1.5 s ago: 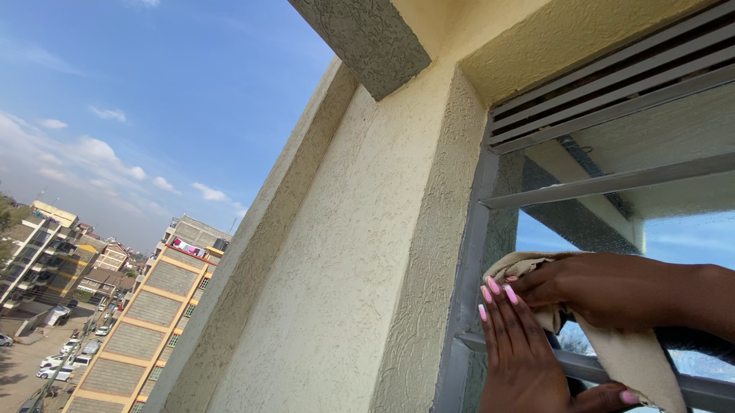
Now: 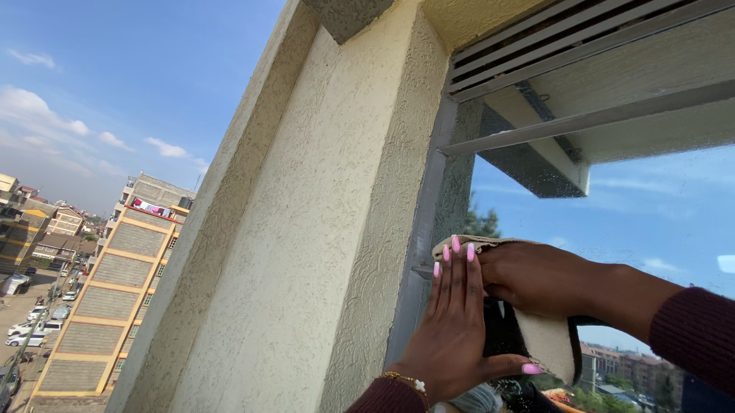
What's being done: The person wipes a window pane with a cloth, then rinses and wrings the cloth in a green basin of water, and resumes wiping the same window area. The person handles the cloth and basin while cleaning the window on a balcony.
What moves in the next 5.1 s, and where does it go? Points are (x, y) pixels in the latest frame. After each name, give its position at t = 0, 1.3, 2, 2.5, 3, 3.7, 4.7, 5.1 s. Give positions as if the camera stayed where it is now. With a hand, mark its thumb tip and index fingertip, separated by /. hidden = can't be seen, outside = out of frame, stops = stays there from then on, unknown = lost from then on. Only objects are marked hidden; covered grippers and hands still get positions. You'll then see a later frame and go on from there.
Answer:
beige cloth: (534, 321) outside outside outside outside outside outside outside
left hand: (530, 367)/(465, 254) outside/(707, 259) outside outside outside outside outside/(645, 12) outside/(640, 21)
right hand: (487, 300)/(477, 291) outside/(707, 293) outside outside outside outside (682, 69)/(673, 22) outside/(729, 49)

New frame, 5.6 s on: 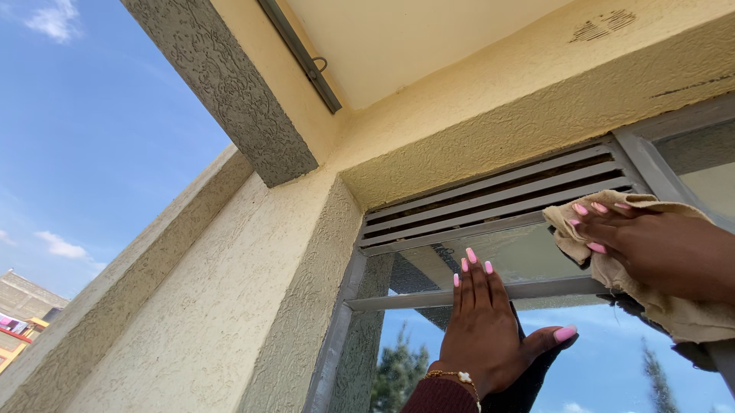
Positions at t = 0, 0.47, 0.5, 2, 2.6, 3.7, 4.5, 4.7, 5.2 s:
beige cloth: (626, 279) (566, 307) (562, 307) (522, 284) (435, 234) (455, 311) (718, 291) outside outside
left hand: (570, 334)/(481, 264) (546, 332)/(456, 267) (545, 331)/(455, 266) (482, 346)/(404, 285) (475, 337)/(367, 287) (486, 355)/(382, 273) outside/(627, 219) outside/(694, 216) outside
right hand: (597, 257)/(567, 220) (503, 278)/(486, 263) (504, 281)/(489, 270) (472, 283)/(456, 277) (408, 268)/(405, 245) (384, 284)/(370, 279) (603, 257)/(586, 241) (669, 266)/(634, 246) outside/(663, 200)

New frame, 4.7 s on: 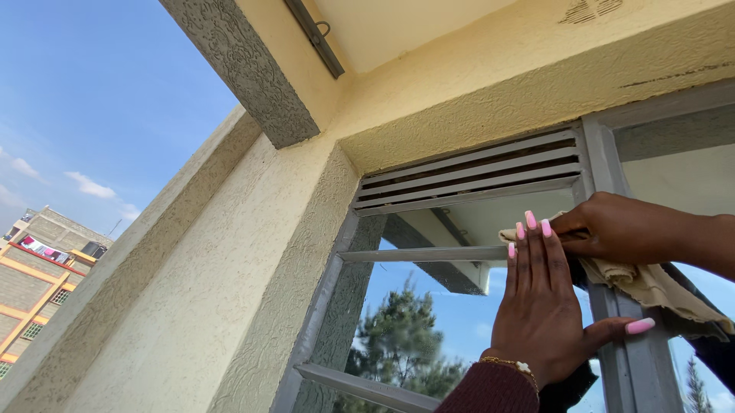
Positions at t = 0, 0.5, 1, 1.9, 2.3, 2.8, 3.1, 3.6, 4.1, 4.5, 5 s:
beige cloth: (626, 278) (664, 242) (675, 274) outside hidden hidden hidden hidden hidden hidden hidden
left hand: (638, 326)/(541, 226) (656, 336)/(561, 224) (686, 338)/(577, 225) outside unknown
right hand: (553, 253)/(540, 236) (608, 221)/(565, 202) (577, 216)/(592, 219) outside outside unknown

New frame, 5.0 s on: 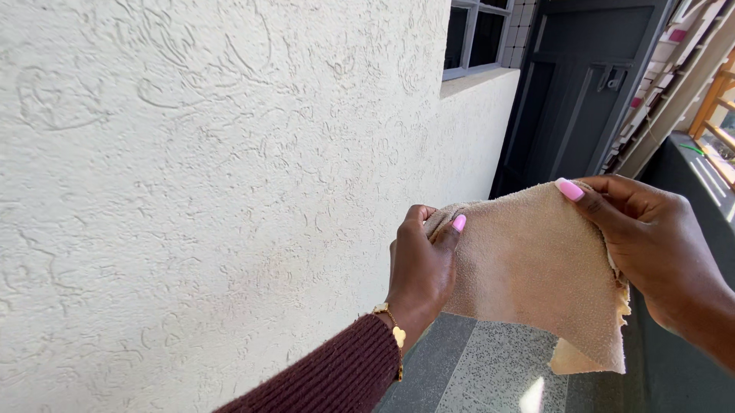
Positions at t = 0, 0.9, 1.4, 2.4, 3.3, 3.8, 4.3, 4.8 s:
beige cloth: (534, 264) (463, 289) (466, 345) (459, 335) (473, 342) (474, 338) (470, 335) (467, 333)
left hand: (464, 224)/(446, 224) (435, 276)/(427, 279) (438, 331)/(434, 338) (454, 362)/(438, 338) (436, 332)/(440, 336) (465, 347)/(465, 343) (465, 362)/(455, 339) (462, 365)/(454, 347)
right hand: (577, 195)/(568, 202) (485, 264)/(487, 263) (468, 317)/(473, 320) (474, 359)/(466, 334) (482, 317)/(478, 315) (480, 342)/(473, 333) (486, 342)/(475, 322) (487, 337)/(473, 320)

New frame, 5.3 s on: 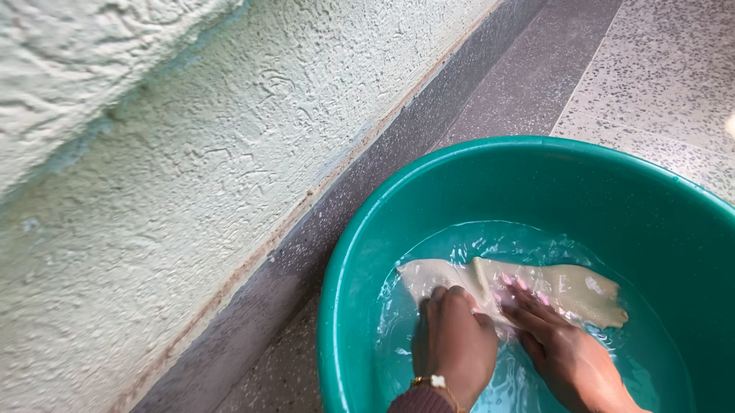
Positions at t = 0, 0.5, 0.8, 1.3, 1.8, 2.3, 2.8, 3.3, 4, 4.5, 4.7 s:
beige cloth: (505, 287) (559, 301) (571, 270) outside outside outside outside outside outside hidden hidden
left hand: (477, 316)/(468, 309) (504, 294)/(514, 327) (467, 236)/(547, 245) (644, 150)/outside outside outside outside outside outside unknown
right hand: (518, 337)/(505, 305) (591, 288)/(574, 262) (629, 260)/(594, 231) outside outside/(687, 243) outside/(714, 200) outside/(630, 230) outside/(707, 301) outside unknown

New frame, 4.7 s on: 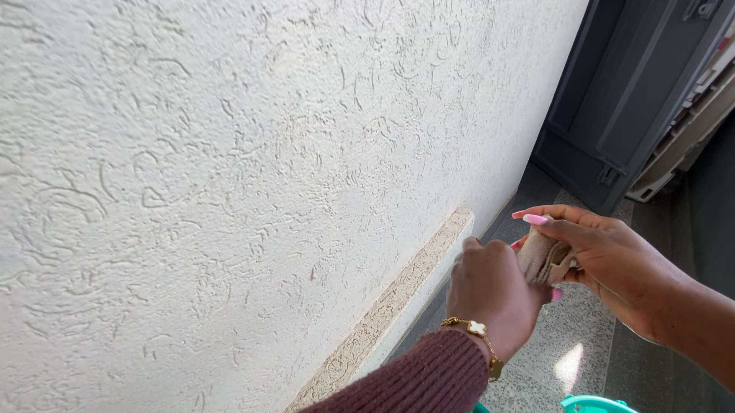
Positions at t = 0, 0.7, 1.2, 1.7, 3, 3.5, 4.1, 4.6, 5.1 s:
beige cloth: (546, 258) (622, 88) hidden hidden hidden hidden hidden hidden hidden
left hand: (562, 299)/(509, 280) outside/(581, 54) unknown
right hand: (542, 214)/(525, 227) outside/(609, 42) unknown

